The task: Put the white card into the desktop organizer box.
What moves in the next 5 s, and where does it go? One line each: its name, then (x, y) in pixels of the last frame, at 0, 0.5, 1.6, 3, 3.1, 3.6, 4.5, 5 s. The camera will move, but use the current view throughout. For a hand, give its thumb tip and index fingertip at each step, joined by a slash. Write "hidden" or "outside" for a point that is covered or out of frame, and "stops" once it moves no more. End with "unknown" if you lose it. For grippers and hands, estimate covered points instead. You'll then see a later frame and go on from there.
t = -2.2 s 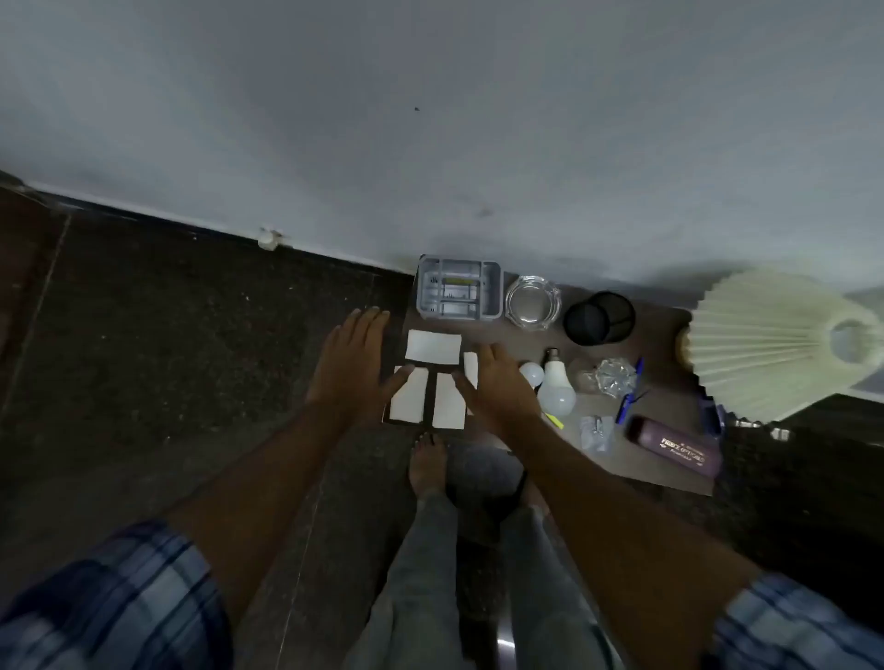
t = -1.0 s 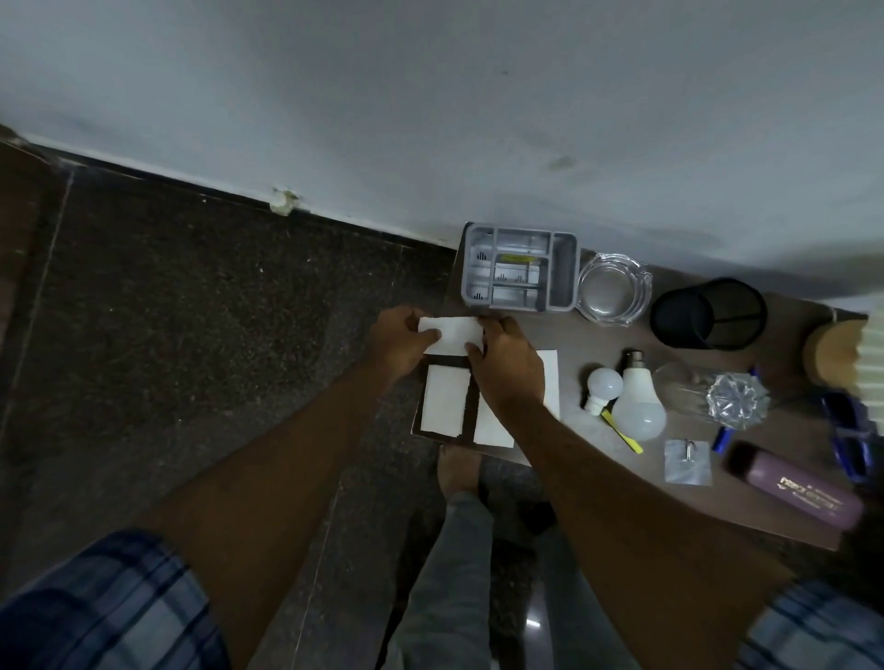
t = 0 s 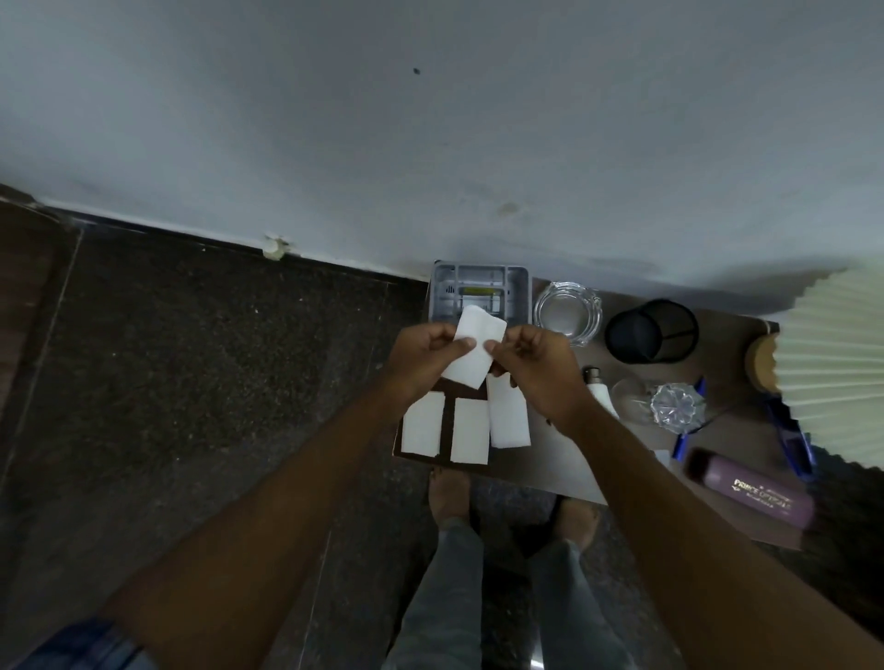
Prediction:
white folded paper card: (474, 347) (483, 252) (484, 260) (477, 270) stops
white folded paper card: (423, 424) (423, 424) (423, 424) (423, 424) (423, 424) (423, 424) (411, 409) (409, 358)
left hand: (469, 342)/(467, 339) (470, 252)/(463, 250) (463, 264)/(458, 249) (450, 274)/(446, 260) (440, 288)/(435, 274) (398, 392)/(396, 382) (402, 391)/(397, 392) (394, 363)/(389, 357)
right hand: (492, 349)/(502, 358) (500, 254)/(506, 259) (489, 272)/(502, 261) (493, 277)/(506, 258) (497, 285)/(507, 269) (455, 375)/(460, 363) (423, 403)/(422, 381) (422, 382)/(423, 367)

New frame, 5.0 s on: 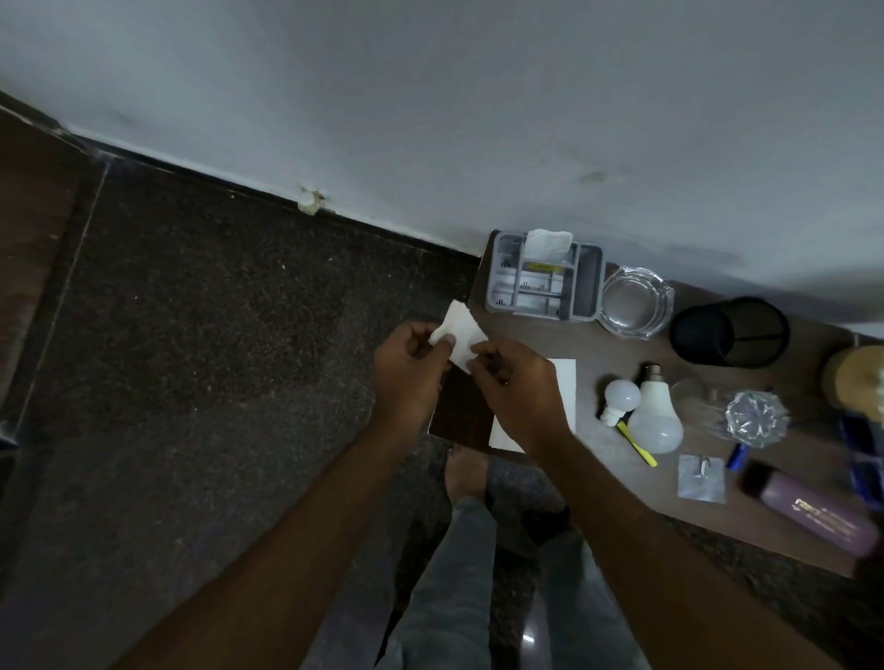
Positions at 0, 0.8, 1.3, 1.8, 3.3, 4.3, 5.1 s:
white folded paper card: (460, 334) (514, 253) (503, 255) (500, 264) stops
white folded paper card: (503, 437) (503, 437) (503, 437) (503, 437) (484, 391) (463, 367) (612, 303)
left hand: (446, 338)/(442, 332) (483, 269)/(497, 257) (488, 271)/(495, 254) (478, 279)/(476, 263) (460, 380)/(455, 368) (453, 352)/(453, 347) (577, 297)/(580, 277)
right hand: (474, 362)/(475, 345) (531, 299)/(516, 264) (521, 296)/(511, 273) (510, 303)/(508, 279) (490, 390)/(492, 364) (478, 376)/(494, 346) (635, 307)/(637, 315)

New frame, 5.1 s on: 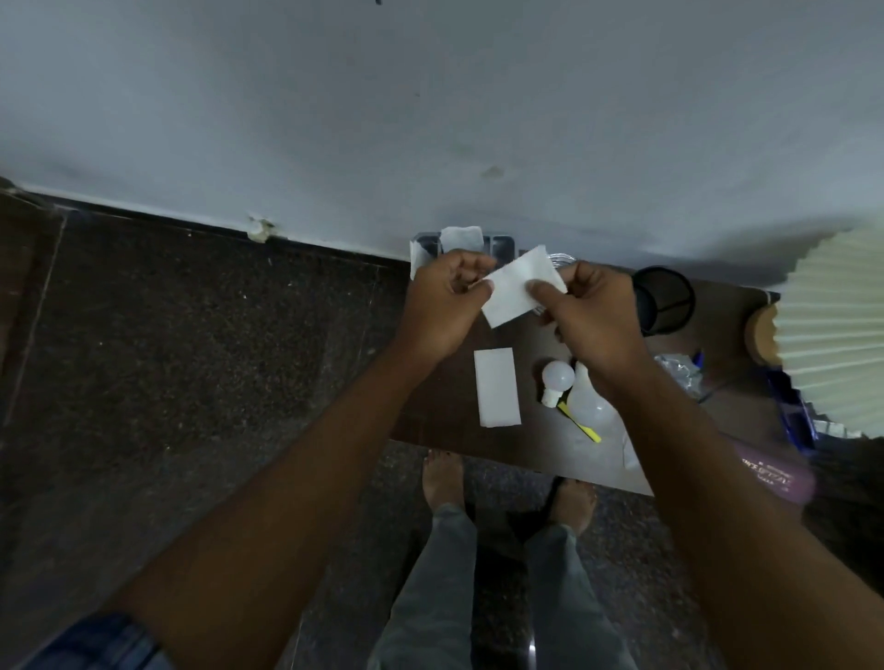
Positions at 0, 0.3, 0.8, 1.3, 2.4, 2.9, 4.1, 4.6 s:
white folded paper card: (521, 286) (539, 255) (522, 257) (512, 252) (507, 265) stops
white folded paper card: (497, 387) (497, 387) (497, 387) (497, 387) (455, 371) (394, 363) (468, 236) (466, 253)
left hand: (485, 284)/(488, 265) (474, 280)/(477, 265) (494, 283)/(499, 264) (489, 278)/(501, 259) (411, 376)/(412, 362) (391, 364)/(389, 359) (445, 236)/(444, 230) (445, 247)/(444, 238)
right hand: (535, 285)/(539, 293) (555, 255)/(558, 263) (529, 259)/(534, 261) (504, 260)/(516, 270) (461, 388)/(465, 353) (396, 372)/(399, 345) (477, 236)/(484, 230) (475, 255)/(485, 246)

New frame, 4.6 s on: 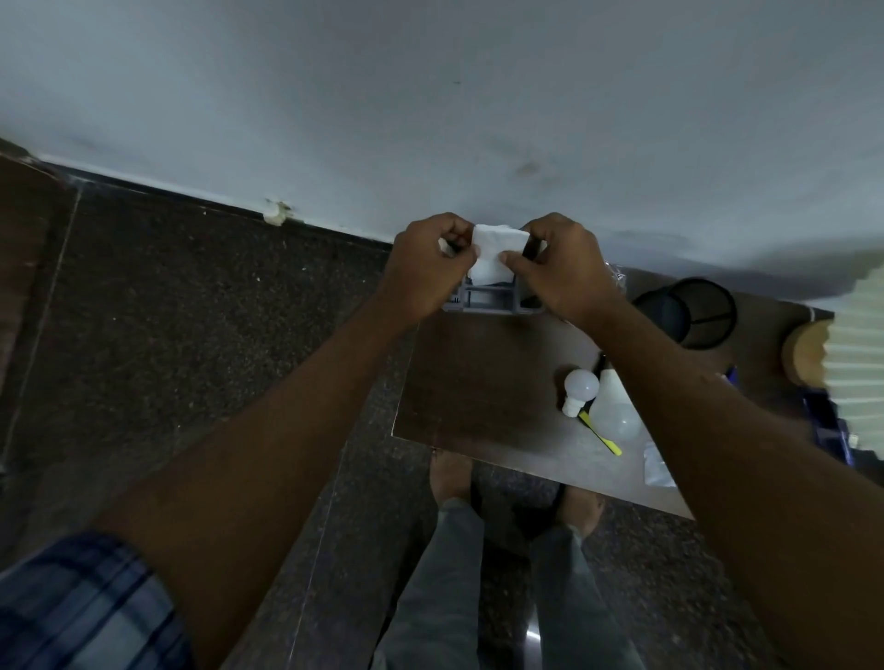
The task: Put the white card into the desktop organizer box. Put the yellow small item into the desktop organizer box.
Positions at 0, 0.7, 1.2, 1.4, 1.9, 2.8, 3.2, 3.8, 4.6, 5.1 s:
small yellow stick: (601, 434) (601, 434) (601, 434) (601, 434) (602, 434) (603, 435) (597, 432) (588, 440) (521, 341) (502, 291)
left hand: (473, 247)/(472, 237) (474, 256)/(472, 252) (472, 265)/(472, 245) (471, 264)/(472, 246) (507, 332)/(512, 317) (586, 434)/(586, 435) (588, 427)/(591, 436) (589, 426)/(584, 436) (512, 341)/(526, 349) (479, 304)/(484, 303)
right hand: (504, 257)/(515, 247) (501, 264)/(508, 262) (506, 270)/(515, 259) (511, 267)/(517, 250) (534, 329)/(538, 316) (612, 446)/(617, 437) (622, 454)/(623, 442) (612, 468)/(615, 457) (552, 359)/(556, 342) (520, 290)/(520, 278)

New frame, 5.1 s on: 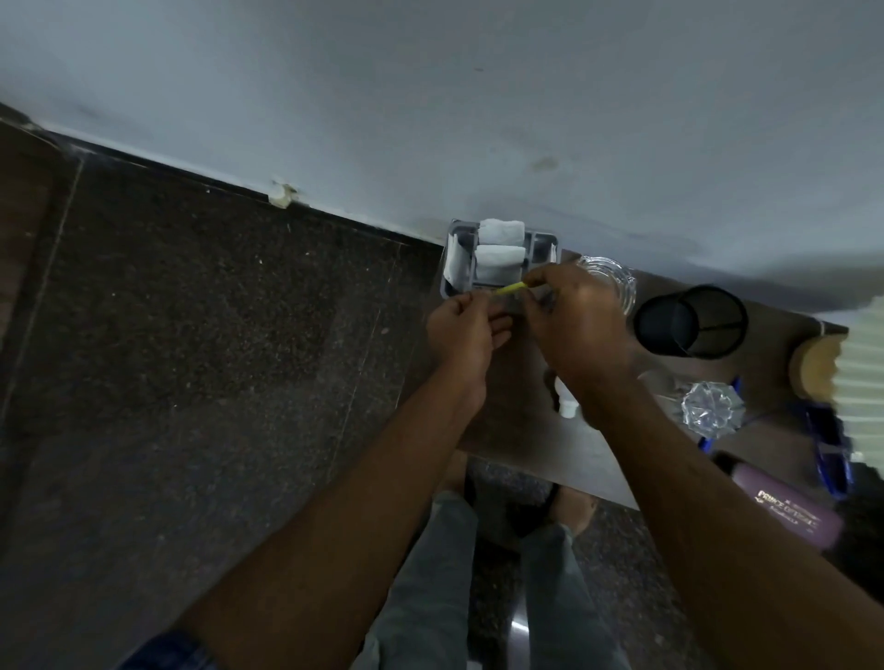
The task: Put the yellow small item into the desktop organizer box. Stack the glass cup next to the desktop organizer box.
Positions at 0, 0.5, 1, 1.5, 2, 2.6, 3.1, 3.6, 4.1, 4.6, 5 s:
clear glass cup: (696, 405) (696, 405) (696, 405) (696, 405) (696, 405) (696, 405) (713, 413) (714, 438) (676, 434) (664, 357) (637, 282)
left hand: (486, 301)/(491, 300) (482, 313)/(491, 314) (495, 332)/(502, 333) (547, 366)/(556, 369) (637, 390)/(649, 392) (695, 381)/(711, 386) (714, 385)/(735, 388) (718, 420)/(717, 403) (669, 411)/(693, 411) (669, 382)/(672, 317) (631, 321)/(634, 250)
right hand: (528, 290)/(530, 277) (508, 290)/(512, 293) (548, 308)/(551, 294) (580, 354)/(583, 355) (735, 406)/(726, 400) (764, 418)/(754, 406) (736, 390)/(723, 385) (754, 434)/(764, 427) (688, 467)/(736, 409) (660, 399)/(701, 328) (620, 320)/(670, 260)

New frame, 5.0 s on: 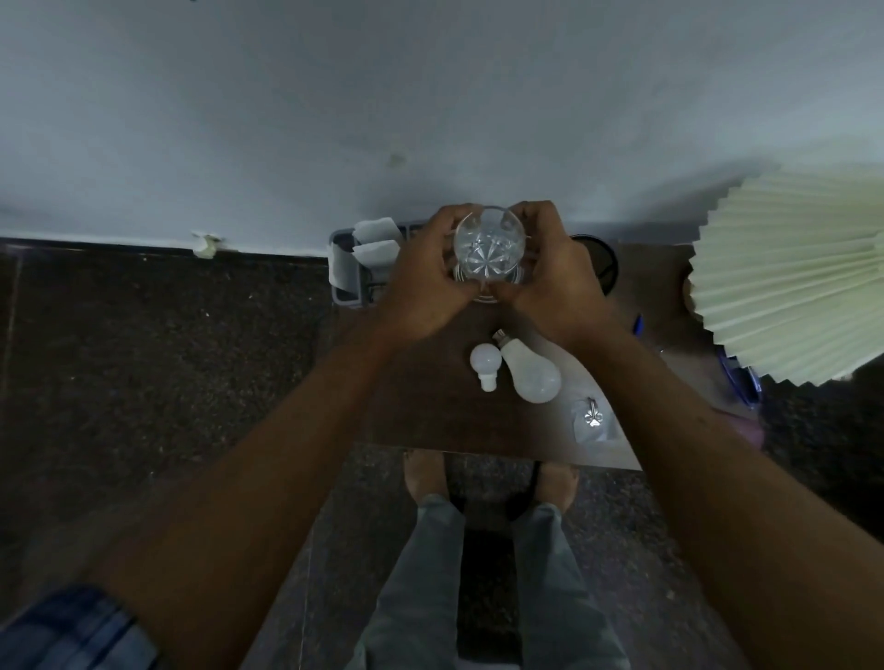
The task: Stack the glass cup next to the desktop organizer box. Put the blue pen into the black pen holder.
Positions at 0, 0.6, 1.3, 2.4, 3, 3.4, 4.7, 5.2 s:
blue pen: (637, 327) (637, 327) (637, 327) (637, 327) (637, 327) (637, 327) (639, 351) (655, 355)
left hand: (490, 283)/(476, 219) (480, 282)/(476, 224) (451, 310)/(447, 265) (369, 328)/(342, 292) (394, 352)/(368, 328) (488, 370)/(484, 349) (614, 356)/(610, 350) (621, 355)/(611, 340)
right hand: (478, 285)/(507, 220) (474, 281)/(503, 231) (492, 283)/(515, 232) (397, 335)/(420, 286) (426, 334)/(442, 307) (501, 351)/(508, 338) (636, 380)/(632, 380) (641, 387)/(647, 383)

